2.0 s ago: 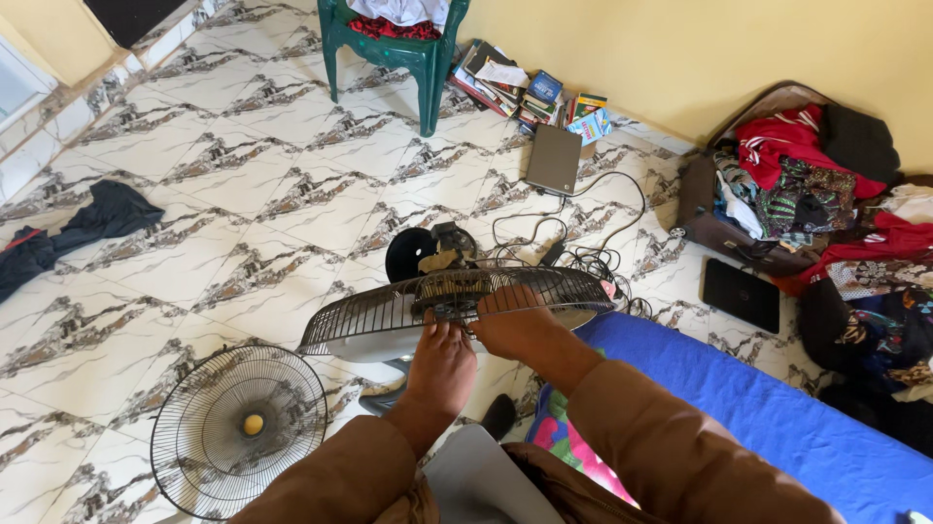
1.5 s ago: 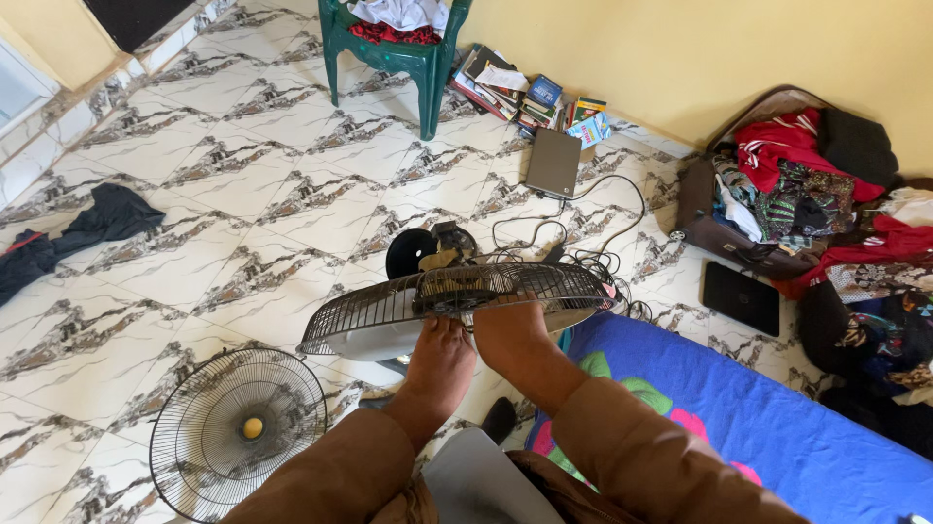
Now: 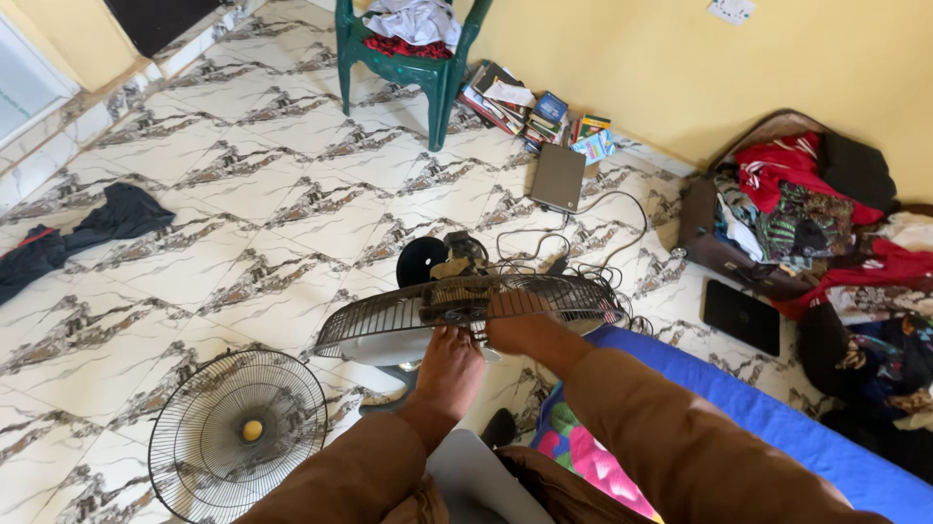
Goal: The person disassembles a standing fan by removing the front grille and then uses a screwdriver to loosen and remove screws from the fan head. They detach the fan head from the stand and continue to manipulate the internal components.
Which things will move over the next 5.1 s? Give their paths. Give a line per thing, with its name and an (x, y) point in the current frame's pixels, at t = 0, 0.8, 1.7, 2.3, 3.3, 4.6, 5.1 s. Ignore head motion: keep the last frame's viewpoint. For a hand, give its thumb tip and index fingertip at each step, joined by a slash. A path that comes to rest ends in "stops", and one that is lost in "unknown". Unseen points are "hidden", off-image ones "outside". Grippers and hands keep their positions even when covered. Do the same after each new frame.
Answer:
standing fan with wire rear grille: (466, 310) (468, 313) (473, 305) (482, 306) (482, 306) (489, 313) (481, 311)
small clear-handled screwdriver: hidden hidden (518, 354) (540, 347) (515, 387) (672, 334) (638, 333)
left hand: (469, 355)/(463, 353) (467, 363)/(460, 354) (483, 369)/(477, 340) (523, 399)/(520, 366) (508, 405)/(489, 343) (510, 398)/(484, 344) (507, 381)/(471, 322)
right hand: (501, 328)/(505, 325) (494, 330)/(498, 326) (544, 377)/(545, 363) (558, 390)/(590, 347) (527, 395)/(546, 335) (667, 322)/(660, 307) (632, 324)/(626, 317)

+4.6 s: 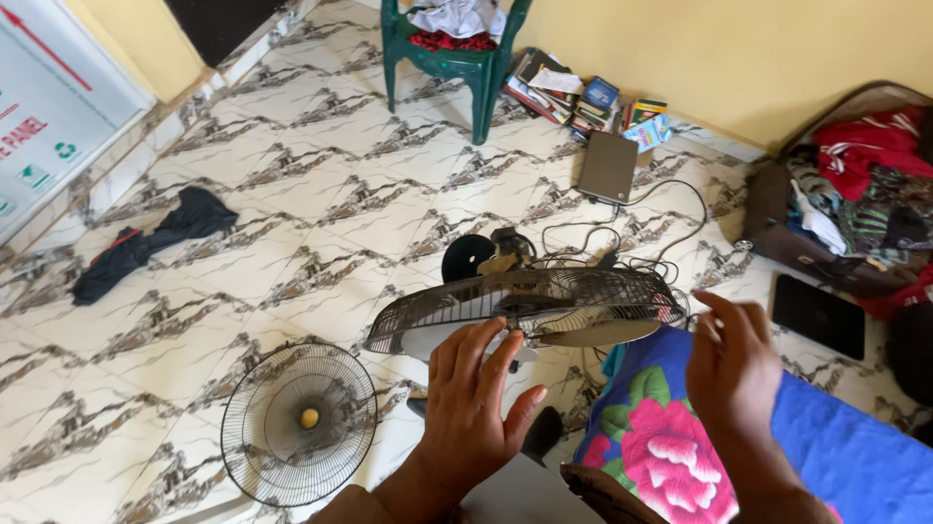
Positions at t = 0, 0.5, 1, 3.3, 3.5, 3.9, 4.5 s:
standing fan with wire rear grille: (520, 303) (514, 303) (499, 293) (508, 282) (508, 282) (470, 284) (468, 282)
black plastic motor cover: (465, 259) (465, 259) (465, 259) (465, 259) (465, 259) (541, 330) (533, 340)
small clear-handled screwdriver: (714, 327) (677, 326) (632, 380) (612, 337) (600, 307) (586, 313) (553, 349)
left hand: (541, 388)/(515, 332) (539, 371)/(502, 312) (497, 305)/(457, 253) (503, 282)/(482, 253) (524, 354)/(498, 327) (499, 336)/(474, 318) (488, 350)/(473, 325)
right hand: (708, 314)/(702, 299) (671, 317)/(664, 309) (621, 364)/(623, 358) (594, 334)/(581, 336) (592, 316)/(584, 321) (567, 312)/(583, 310) (533, 362)/(548, 338)

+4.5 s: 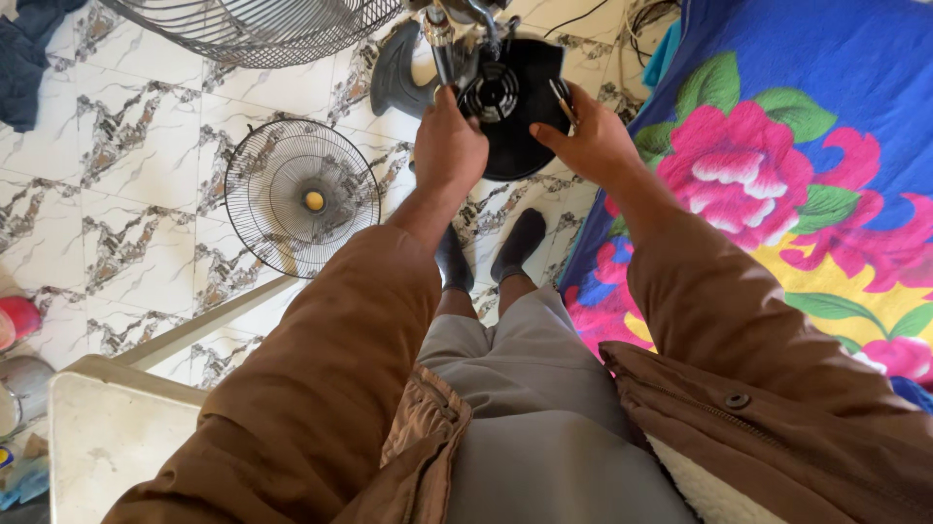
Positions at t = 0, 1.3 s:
standing fan with wire rear grille: (401, 17) outside
black plastic motor cover: (513, 108) (499, 43)
small clear-handled screwdriver: (563, 102) (536, 26)
left hand: (471, 123)/(444, 89) outside/(429, 80)
right hand: (534, 130)/(556, 86) (498, 109)/outside

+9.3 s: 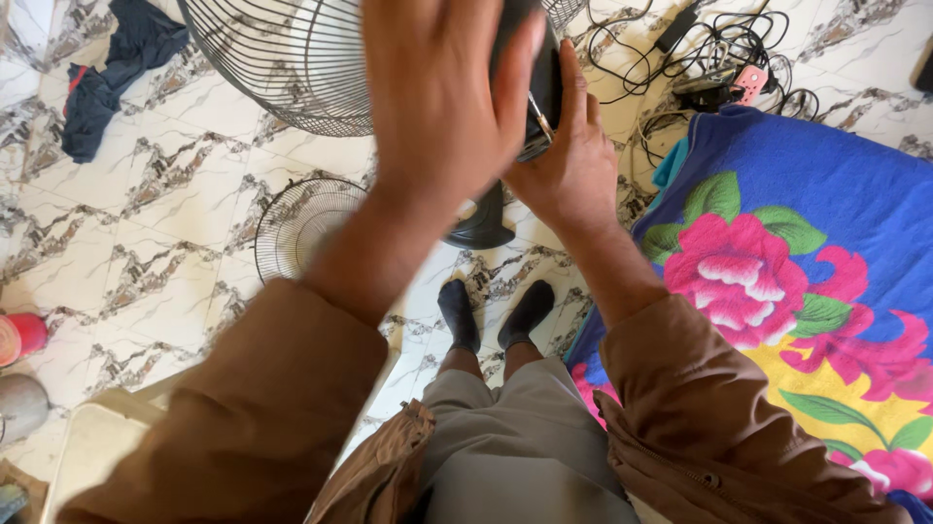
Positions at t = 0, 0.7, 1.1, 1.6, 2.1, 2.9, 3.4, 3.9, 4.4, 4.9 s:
standing fan with wire rear grille: (357, 51) (426, 35) stops
black plastic motor cover: (534, 80) (494, 78) (499, 73) (489, 82) (480, 68) (457, 24) (457, 18) (452, 56) (409, 168) (409, 168)
small clear-handled screwdriver: (538, 114) (577, 104) (581, 80) (529, 68) (510, 57) hidden hidden (479, 92) (159, 396) outside
left hand: (528, 29)/outside (506, 142)/(458, 79) (480, 130)/(442, 76) (472, 121)/(433, 67) (496, 128)/(471, 44) (510, 136)/(481, 52) (502, 123)/(488, 69) (465, 173)/(405, 98) (284, 410)/(229, 402) outside
right hand: (486, 143)/(578, 40) (518, 139)/(585, 36) (588, 123)/(584, 57) (554, 81)/(539, 58) (530, 58)/(524, 46) (500, 84)/(477, 71) (486, 89)/(466, 70) (473, 86)/(464, 58) (174, 390)/(120, 387) outside

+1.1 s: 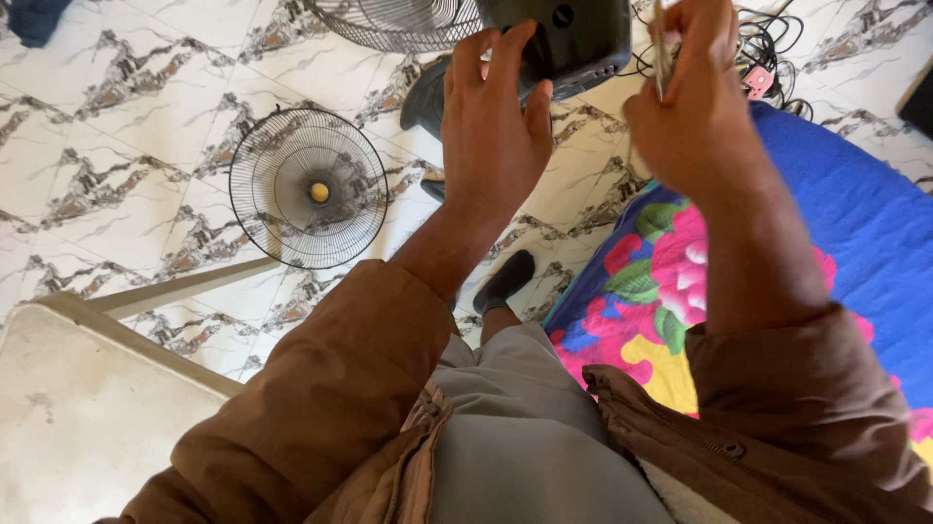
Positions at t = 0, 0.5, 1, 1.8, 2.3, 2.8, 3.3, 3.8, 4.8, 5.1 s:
black plastic motor cover: (566, 39) (557, 45) (550, 29) outside outside (525, 13) (459, 120) stops
small clear-handled screwdriver: (660, 51) (625, 25) (601, 14) hidden hidden (576, 38) (188, 302) outside outside outside
left hand: (544, 88)/(524, 24) (542, 76)/(524, 10) (561, 89)/outside (564, 104)/(560, 11) (558, 90)/(561, 30) (522, 129)/(484, 40) (287, 351)/(229, 335) (252, 496)/(210, 513) outside (227, 522)/(214, 514)
right hand: (656, 95)/(669, 28) (646, 41)/(638, 16) (621, 18)/(618, 5) (586, 39)/(571, 19) (563, 46)/(554, 20) (569, 32)/outside (202, 299)/(149, 285) outside outside outside

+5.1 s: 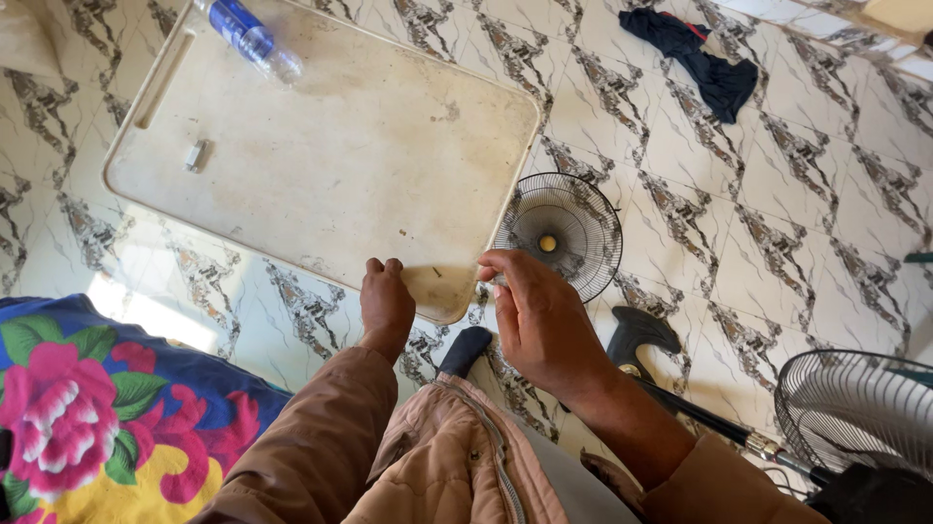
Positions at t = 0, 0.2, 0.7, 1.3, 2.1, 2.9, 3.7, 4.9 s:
small clear-handled screwdriver: (493, 284) (526, 283) (649, 362) outside outside (436, 241) hidden (516, 223)
small black plastic knob: hidden (423, 267) (539, 288) (733, 476) outside (409, 308) (349, 178) (477, 183)
small metal screw: (437, 271) (437, 271) (437, 271) (437, 271) (437, 271) (437, 271) hidden (481, 221)
left hand: (395, 285)/(398, 268) (427, 282)/(421, 255) (535, 284)/(525, 266) (702, 453)/(692, 430) outside (389, 293)/(403, 288) (361, 192)/(365, 186) (469, 185)/(466, 174)
right hand: (498, 288)/(486, 260) (530, 289)/(523, 258) (653, 372)/(658, 340) outside outside (426, 238)/(430, 240) (392, 235)/(404, 236) (478, 218)/(478, 213)

